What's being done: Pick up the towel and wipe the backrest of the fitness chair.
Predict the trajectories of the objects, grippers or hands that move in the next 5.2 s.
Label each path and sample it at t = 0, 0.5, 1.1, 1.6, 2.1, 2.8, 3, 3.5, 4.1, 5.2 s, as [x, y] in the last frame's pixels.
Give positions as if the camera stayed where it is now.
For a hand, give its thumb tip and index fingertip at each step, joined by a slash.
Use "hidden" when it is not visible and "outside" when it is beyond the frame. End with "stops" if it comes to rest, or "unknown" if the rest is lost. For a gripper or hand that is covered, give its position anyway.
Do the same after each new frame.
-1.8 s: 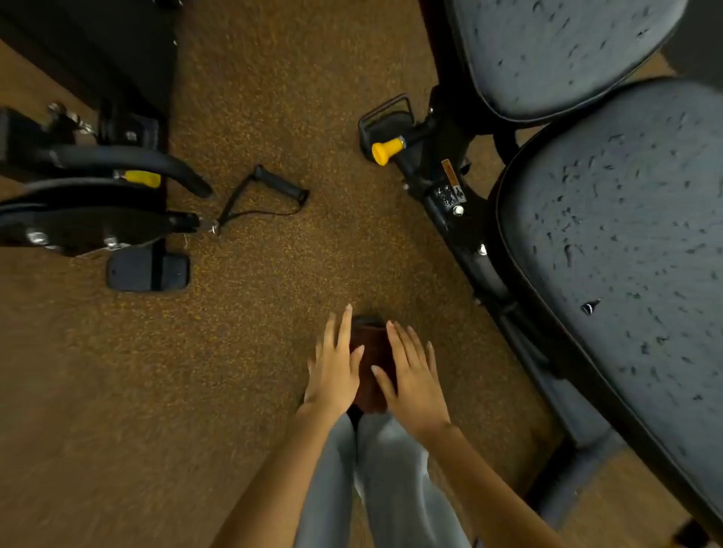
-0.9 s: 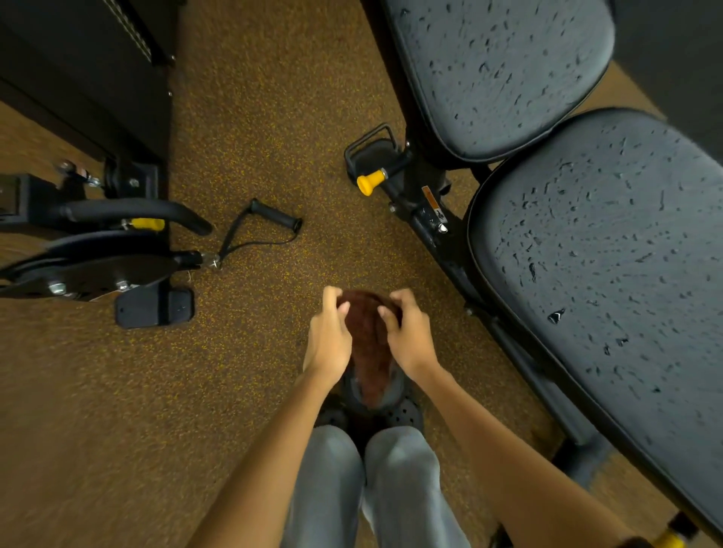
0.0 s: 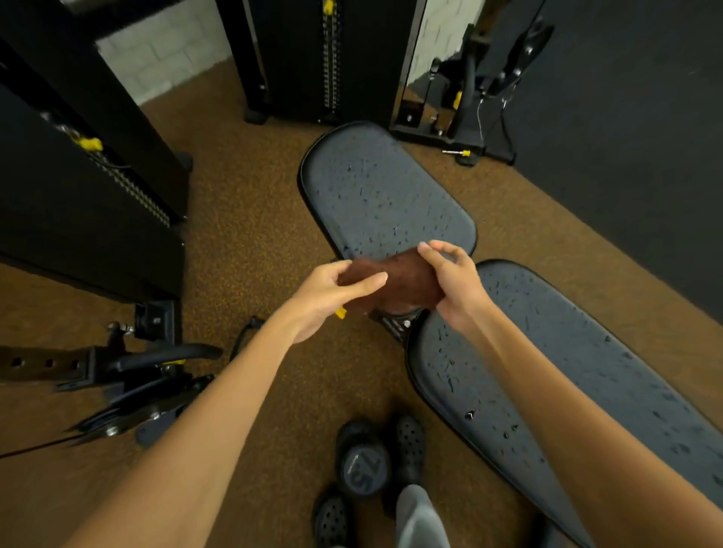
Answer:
brown towel: [393, 284] [399, 222] [411, 175] [390, 159] [392, 159] [390, 168] [369, 154] [383, 160] [374, 192] [374, 195]
left hand: [384, 277]/[383, 270] [387, 207]/[383, 188] [388, 136]/[379, 134] [364, 142]/[359, 129] [329, 165]/[314, 137] [325, 165]/[313, 137] [328, 153]/[309, 130] [325, 145]/[305, 130] [323, 139]/[302, 129] [333, 153]/[316, 136]
right hand: [419, 241]/[424, 245] [422, 228]/[422, 208] [431, 140]/[433, 144] [405, 152]/[407, 134] [367, 157]/[368, 129] [370, 162]/[373, 135] [340, 149]/[345, 120] [365, 153]/[369, 126] [360, 205]/[351, 175] [336, 195]/[333, 163]

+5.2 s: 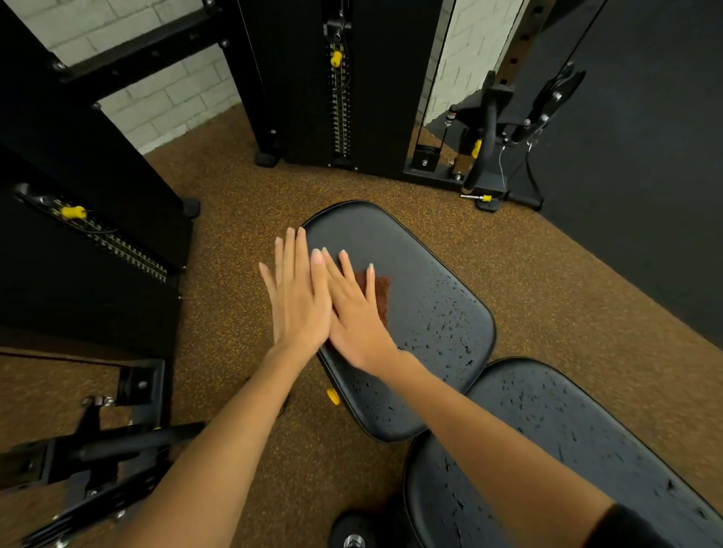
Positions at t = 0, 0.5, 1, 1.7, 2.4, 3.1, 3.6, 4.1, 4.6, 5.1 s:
brown towel: [364, 299] [344, 296] [346, 271] [337, 333] [347, 336] [343, 317] [349, 356] [367, 365] [354, 344] [396, 351]
left hand: [314, 254]/[297, 227] [380, 319]/[384, 284] [393, 276]/[384, 241] [367, 370]/[379, 332] [361, 363]/[367, 319] [364, 333]/[360, 294] [359, 380]/[369, 341] [389, 390]/[401, 339] [310, 297]/[307, 266] [367, 321]/[362, 284]
right hand: [319, 295]/[318, 255] [433, 292]/[440, 260] [446, 299]/[448, 268] [423, 295]/[430, 262] [421, 296]/[431, 262] [420, 296]/[430, 263] [400, 301]/[404, 266] [416, 319]/[415, 287] [346, 371]/[336, 331] [386, 379]/[376, 340]

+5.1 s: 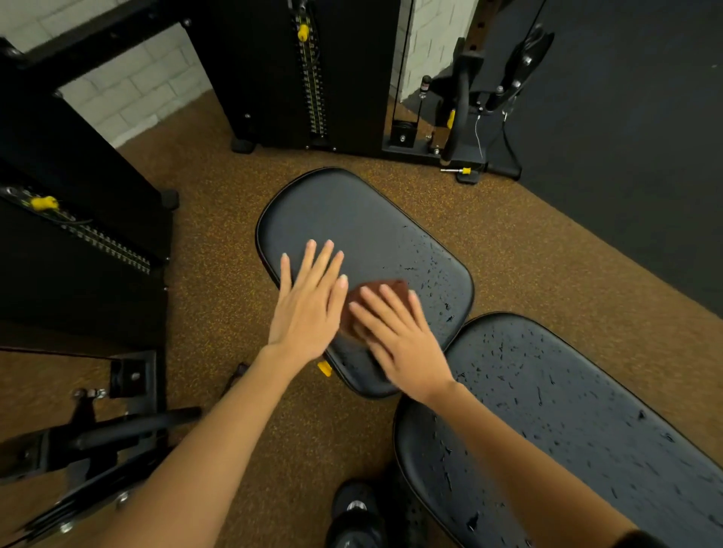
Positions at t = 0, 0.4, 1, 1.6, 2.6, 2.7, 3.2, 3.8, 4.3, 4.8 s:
brown towel: [377, 311] [406, 263] [414, 255] [411, 249] [440, 288] [436, 279] [413, 256] [394, 302] [387, 297] [385, 302]
left hand: [344, 279]/[339, 247] [344, 279]/[351, 239] [362, 275]/[360, 235] [362, 278]/[359, 241] [360, 292]/[362, 256] [360, 293]/[362, 257] [358, 290]/[362, 257] [372, 288]/[374, 257] [364, 291]/[366, 261] [371, 307]/[364, 271]
right hand: [370, 338]/[357, 301] [389, 269]/[395, 239] [404, 256]/[408, 225] [403, 244]/[410, 216] [436, 289]/[435, 262] [428, 275]/[428, 248] [401, 256]/[404, 226] [366, 319]/[371, 282] [364, 311]/[364, 273] [353, 318]/[358, 279]

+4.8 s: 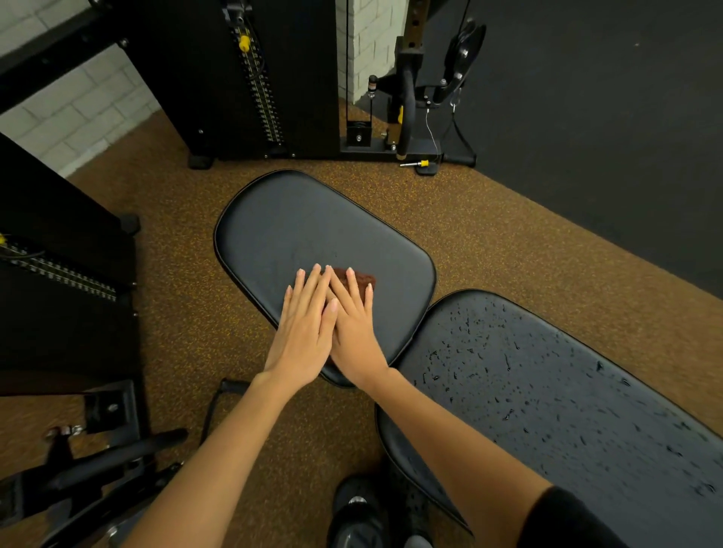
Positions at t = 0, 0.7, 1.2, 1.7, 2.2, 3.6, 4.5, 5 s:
brown towel: [350, 294] [317, 305] [334, 345] [353, 347] [343, 315] [412, 276] [341, 219] [309, 206]
left hand: [334, 299]/[325, 266] [332, 326]/[333, 284] [331, 377]/[348, 338] [356, 390]/[370, 351] [366, 341]/[369, 310] [437, 300]/[443, 260] [292, 235]/[275, 207] [274, 256]/[257, 221]
right hand: [320, 313]/[321, 275] [390, 292]/[391, 258] [390, 293]/[393, 258] [389, 294]/[392, 259] [420, 297]/[399, 257] [442, 253]/[439, 232] [332, 225]/[338, 193] [305, 213]/[303, 181]

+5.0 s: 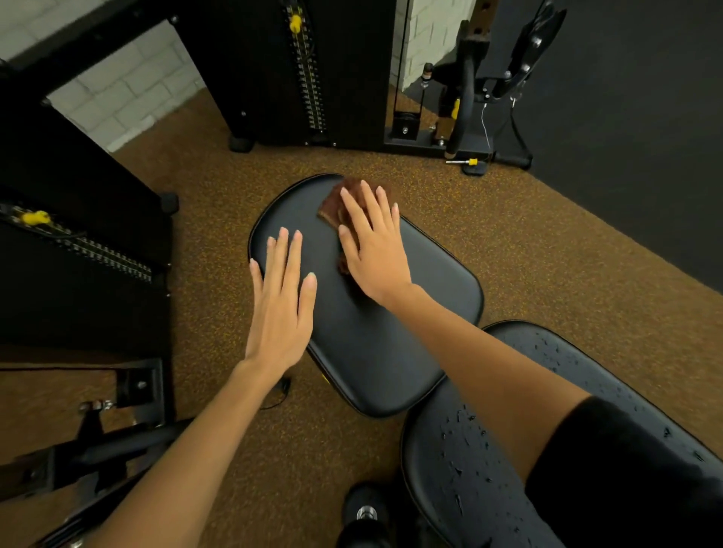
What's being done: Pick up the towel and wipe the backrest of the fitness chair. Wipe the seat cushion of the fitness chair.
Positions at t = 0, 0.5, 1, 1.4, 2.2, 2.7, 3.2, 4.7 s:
brown towel: [351, 217] [385, 278] [419, 340] [432, 332] [551, 381] [504, 353] [519, 353] [492, 363]
left hand: [311, 275]/[295, 234] [316, 272]/[314, 236] [390, 350]/[385, 312] [393, 368]/[396, 324] [489, 388]/[489, 345] [467, 359]/[468, 321] [467, 359]/[468, 322] [497, 390]/[523, 356]
right hand: [346, 225]/[347, 189] [321, 356]/[299, 337] [418, 369]/[408, 334] [421, 371]/[422, 343] [538, 391]/[554, 363] [489, 376]/[487, 346] [504, 369]/[503, 341] [554, 373]/[547, 345]

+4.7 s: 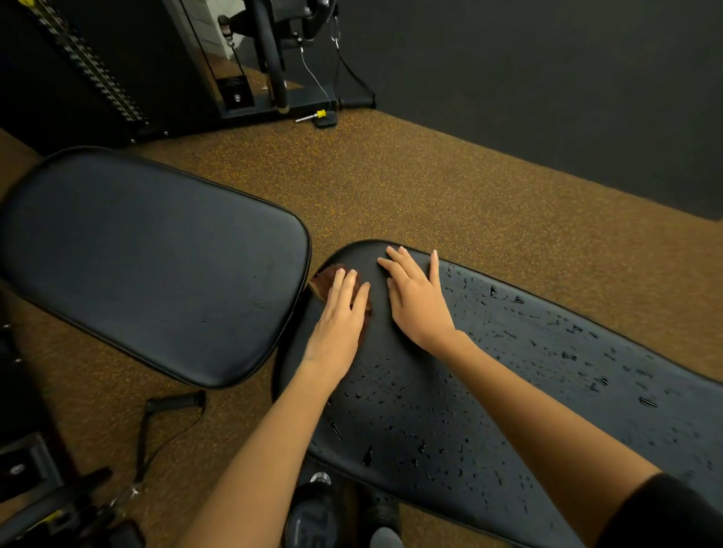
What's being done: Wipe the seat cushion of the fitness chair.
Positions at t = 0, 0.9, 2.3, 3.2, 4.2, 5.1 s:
brown towel: [336, 289] [208, 275] [324, 347] [339, 368] [337, 355] [340, 411]
left hand: [349, 313]/[361, 272] [235, 295]/[215, 265] [326, 352]/[313, 313] [342, 381]/[350, 339] [345, 367]/[342, 333] [335, 427]/[345, 384]
right hand: [393, 277]/[383, 254] [385, 282]/[383, 254] [385, 289]/[383, 257] [383, 302]/[382, 267] [397, 332]/[393, 301] [400, 336]/[393, 307]

